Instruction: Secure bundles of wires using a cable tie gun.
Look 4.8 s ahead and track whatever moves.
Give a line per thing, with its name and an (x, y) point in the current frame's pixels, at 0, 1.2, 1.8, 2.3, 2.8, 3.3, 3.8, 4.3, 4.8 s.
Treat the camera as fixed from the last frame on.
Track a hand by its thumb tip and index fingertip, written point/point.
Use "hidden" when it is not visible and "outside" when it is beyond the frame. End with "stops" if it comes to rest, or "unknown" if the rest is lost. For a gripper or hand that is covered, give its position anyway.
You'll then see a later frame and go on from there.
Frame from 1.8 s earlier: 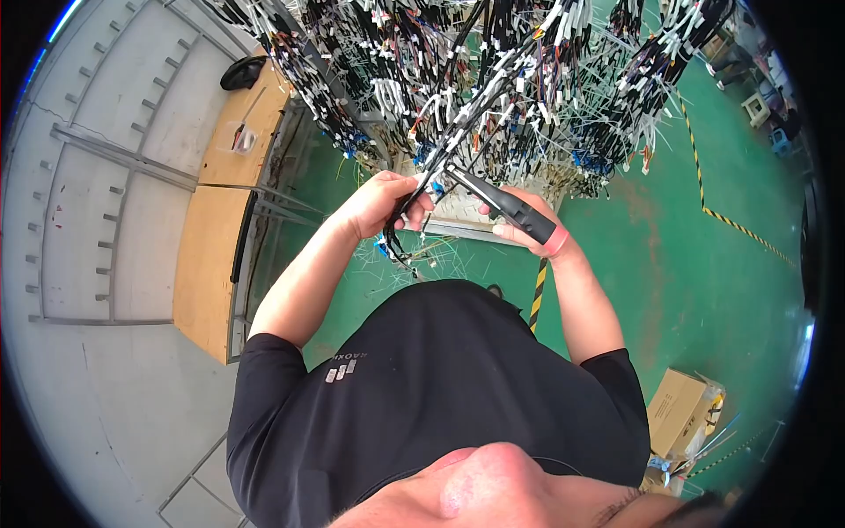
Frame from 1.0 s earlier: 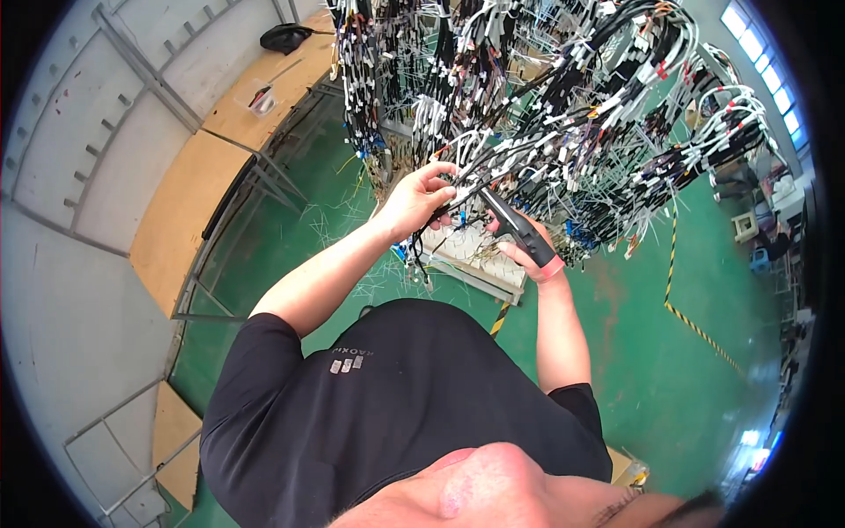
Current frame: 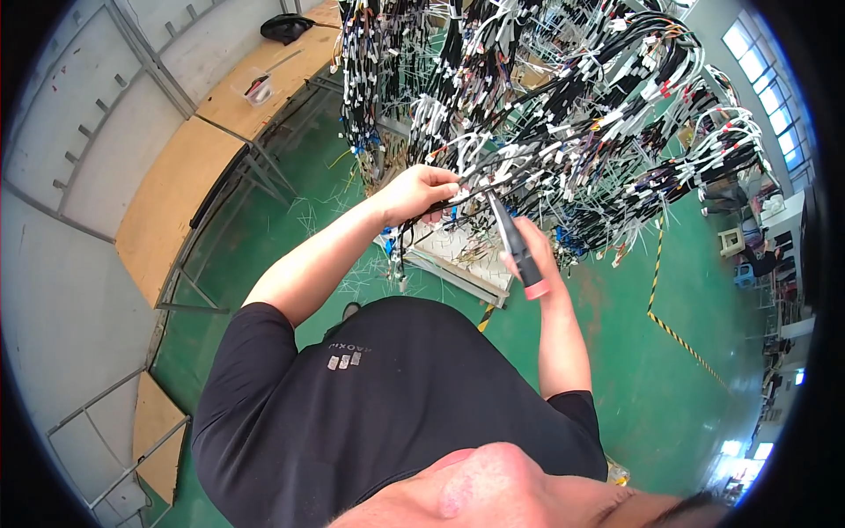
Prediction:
black cable tie gun with red end cap: (518, 246) (516, 250) (519, 246) (517, 251) (511, 266) (507, 270) (502, 281) (486, 274) (505, 245)
black wire harness with blue connectors: (481, 182) (476, 197) (479, 196) (473, 199) (470, 182) (472, 187) (469, 186) (471, 186) (462, 178)
left hand: (456, 191)/(464, 195) (456, 221)/(460, 229) (447, 248)/(455, 230) (452, 228)/(451, 220) (443, 200)/(434, 214) (448, 205)/(436, 219) (454, 208)/(446, 218) (456, 209)/(449, 215) (447, 197)/(450, 206)
right hand: (504, 251)/(510, 235) (486, 277)/(489, 243) (487, 263)/(498, 232) (485, 265)/(490, 232) (496, 275)/(494, 247) (496, 285)/(490, 256) (493, 286)/(496, 276) (485, 276)/(491, 253) (476, 271)/(482, 232)

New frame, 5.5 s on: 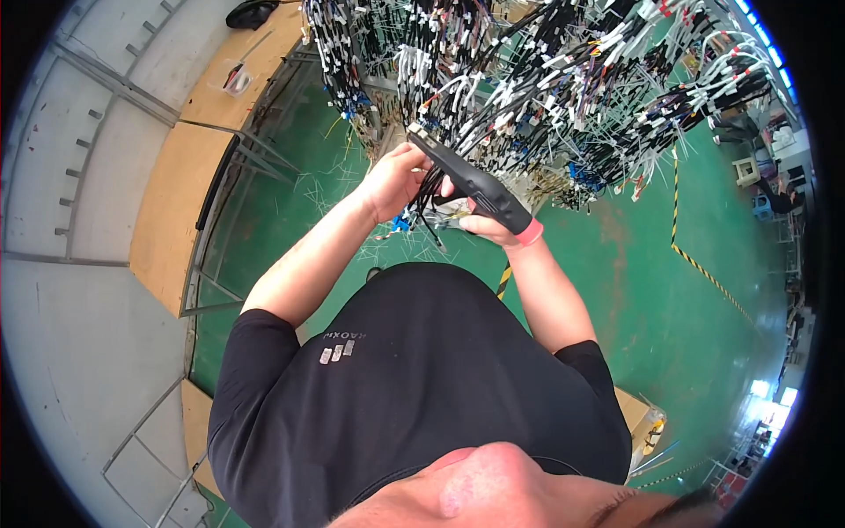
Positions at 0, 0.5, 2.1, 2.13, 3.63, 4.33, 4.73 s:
black cable tie gun with red end cap: (482, 190) (461, 118) (478, 209) (481, 213) (465, 291) stops
black wire harness with blue connectors: (452, 148) (394, 131) (409, 184) (411, 185) (426, 211) (424, 202) (428, 204)
left hand: (425, 144)/(431, 149) (397, 233)/(394, 184) (371, 230)/(376, 233) (372, 232)/(377, 234) (386, 258)/(391, 264) (393, 256)/(390, 258) (392, 253)/(388, 263)
right hand: (464, 226)/(442, 187) (443, 169)/(423, 123) (458, 244)/(447, 208) (461, 247)/(449, 212) (463, 312)/(444, 285) (449, 311)/(440, 287) (453, 308)/(451, 282)

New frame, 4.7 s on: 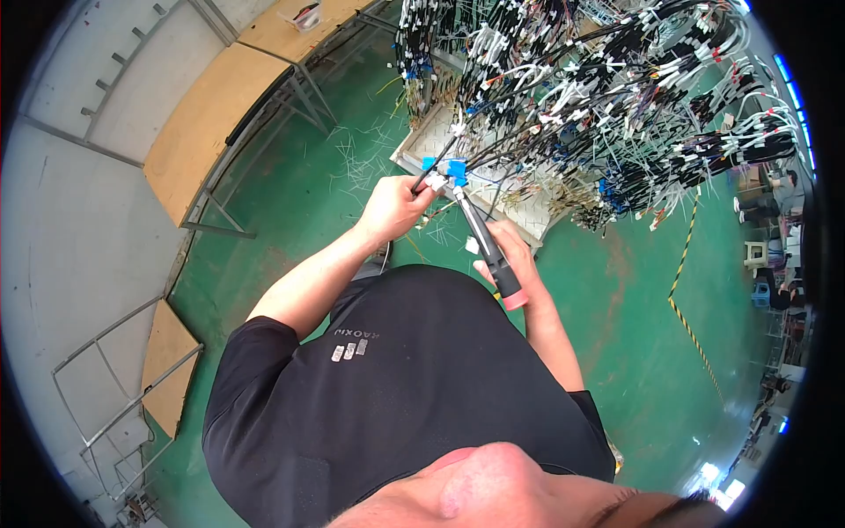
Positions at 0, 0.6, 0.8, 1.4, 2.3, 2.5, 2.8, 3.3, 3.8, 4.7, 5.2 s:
black cable tie gun with red end cap: (492, 249) (492, 242) (489, 246) (548, 225) (534, 234) (525, 234) (520, 230) (505, 238) (502, 234) (434, 187) (476, 188)
black wire harness with blue connectors: (481, 154) (489, 165) (490, 167) (491, 155) (487, 154) (486, 153) (489, 154) (482, 155) (462, 116) (430, 143) (421, 140)
left hand: (435, 189)/(425, 200) (465, 215)/(457, 210) (467, 218)/(461, 210) (424, 196)/(425, 190) (420, 195)/(423, 186) (421, 195)/(424, 187) (422, 199)/(425, 190) (428, 182)/(421, 192) (412, 125)/(425, 135) (396, 237)/(401, 211) (377, 201)/(384, 198)
right hand: (477, 260)/(483, 233) (509, 240)/(500, 214) (505, 241)/(496, 215) (534, 249)/(528, 223) (527, 251)/(519, 208) (515, 251)/(511, 209) (501, 249)/(503, 228) (507, 243)/(514, 221) (479, 261)/(476, 216) (418, 220)/(403, 190) (455, 218)/(445, 185)

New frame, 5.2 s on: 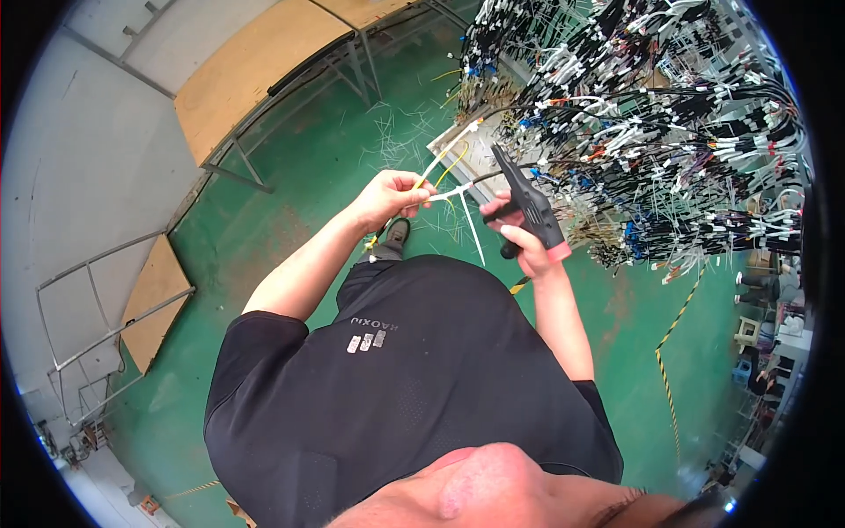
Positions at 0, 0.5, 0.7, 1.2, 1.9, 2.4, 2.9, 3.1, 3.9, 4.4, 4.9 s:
black cable tie gun with red end cap: (531, 206) (525, 255) (526, 256) (519, 260) (518, 231) (516, 222) (525, 224) (527, 221) (515, 238) (522, 240) (502, 233)
black wire harness with blue connectors: (486, 143) (512, 156) (519, 158) (518, 154) (525, 144) (519, 136) (520, 142) (516, 147) (519, 146) (514, 148) (521, 144)
left hand: (427, 192)/(434, 190) (457, 199)/(453, 200) (461, 198)/(456, 200) (468, 207)/(462, 206) (430, 153)/(400, 172) (416, 151)/(384, 176) (421, 164)/(392, 180) (427, 169)/(394, 187) (421, 172)/(393, 188) (426, 170)/(396, 193) (480, 200)/(466, 186)
right hand: (504, 229)/(500, 194) (508, 278)/(504, 245) (509, 277)/(505, 245) (497, 272)/(502, 251) (505, 234)/(522, 211) (532, 226)/(532, 202) (519, 232)/(525, 201) (527, 229)/(533, 199) (529, 238)/(533, 227) (523, 238)/(528, 217) (524, 230)/(525, 208)

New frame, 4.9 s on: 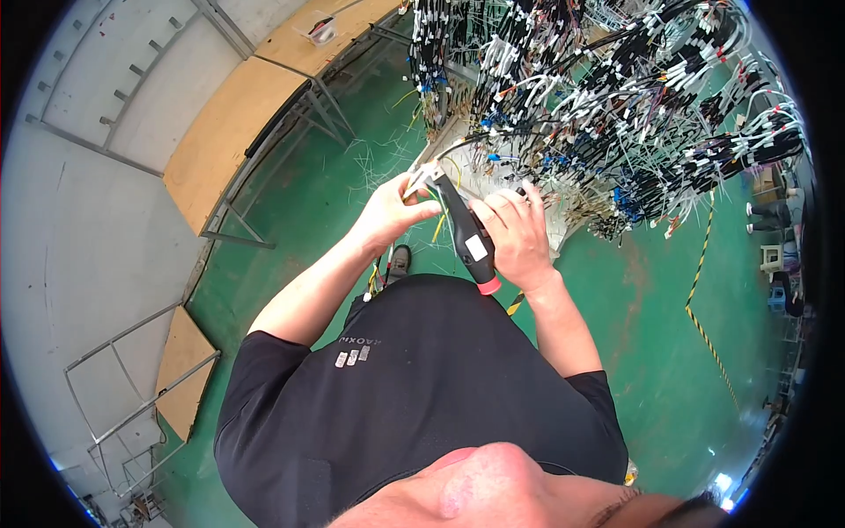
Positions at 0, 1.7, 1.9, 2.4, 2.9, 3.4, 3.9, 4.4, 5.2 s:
black cable tie gun with red end cap: (465, 232) (489, 231) (489, 231) (490, 237) (478, 246) (491, 242) (474, 228) (518, 219) (582, 214)
black wire harness with blue connectors: (462, 144) (470, 160) (472, 161) (466, 155) (469, 164) (471, 160) (475, 147) (468, 150) (509, 173)
left hand: (437, 208)/(423, 198) (415, 191)/(412, 179) (418, 188)/(417, 179) (417, 181)/(412, 195) (428, 192)/(411, 200) (426, 183)/(414, 192) (453, 195)/(438, 170) (414, 194)/(413, 179) (426, 220)/(423, 214)
right hand: (486, 225)/(480, 203) (466, 249)/(463, 219) (465, 250)/(463, 219) (467, 257)/(464, 226) (468, 257)/(468, 228) (473, 253)/(484, 242) (483, 227)/(481, 207) (491, 230)/(506, 210) (561, 220)/(567, 207)

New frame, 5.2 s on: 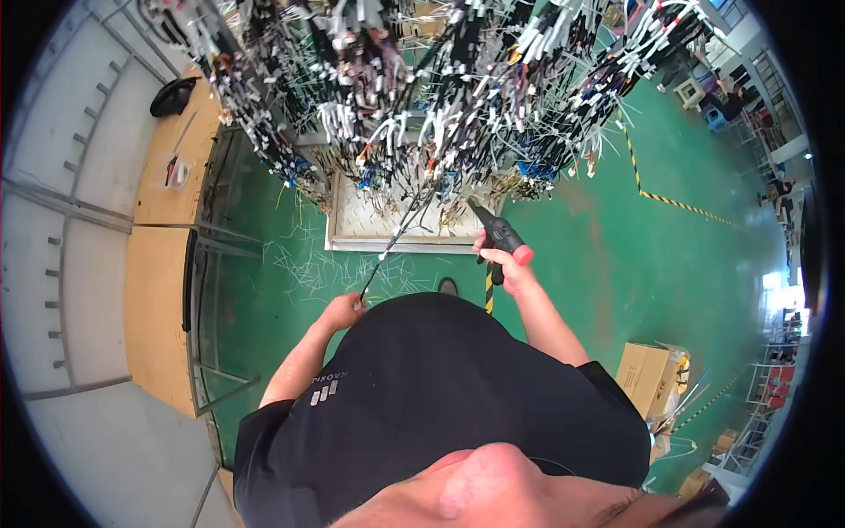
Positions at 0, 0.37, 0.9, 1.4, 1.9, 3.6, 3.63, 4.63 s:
black cable tie gun with red end cap: (499, 232) (471, 200) (462, 210) (531, 250) (563, 250) (572, 222) (589, 212) (599, 176)
black wire harness with blue connectors: (412, 218) (403, 200) hidden hidden hidden hidden hidden hidden
white-sleeved wire bundle with red bands: (544, 37) (544, 37) (544, 37) (553, 54) (584, 67) (581, 72) (584, 71) (618, 77)
left hand: (366, 309)/(360, 304) (372, 307)/(362, 303) (474, 187)/(469, 153) (506, 129)/(495, 107) (522, 171)/(528, 149) (489, 199)/(491, 185) stops
right hand: (483, 252)/(481, 232) (464, 224)/(451, 206) (449, 226)/(440, 209) (521, 266)/(514, 251) (551, 265)/(547, 247) (557, 227)/(547, 195) (571, 226)/(563, 192) (592, 200)/(576, 171)

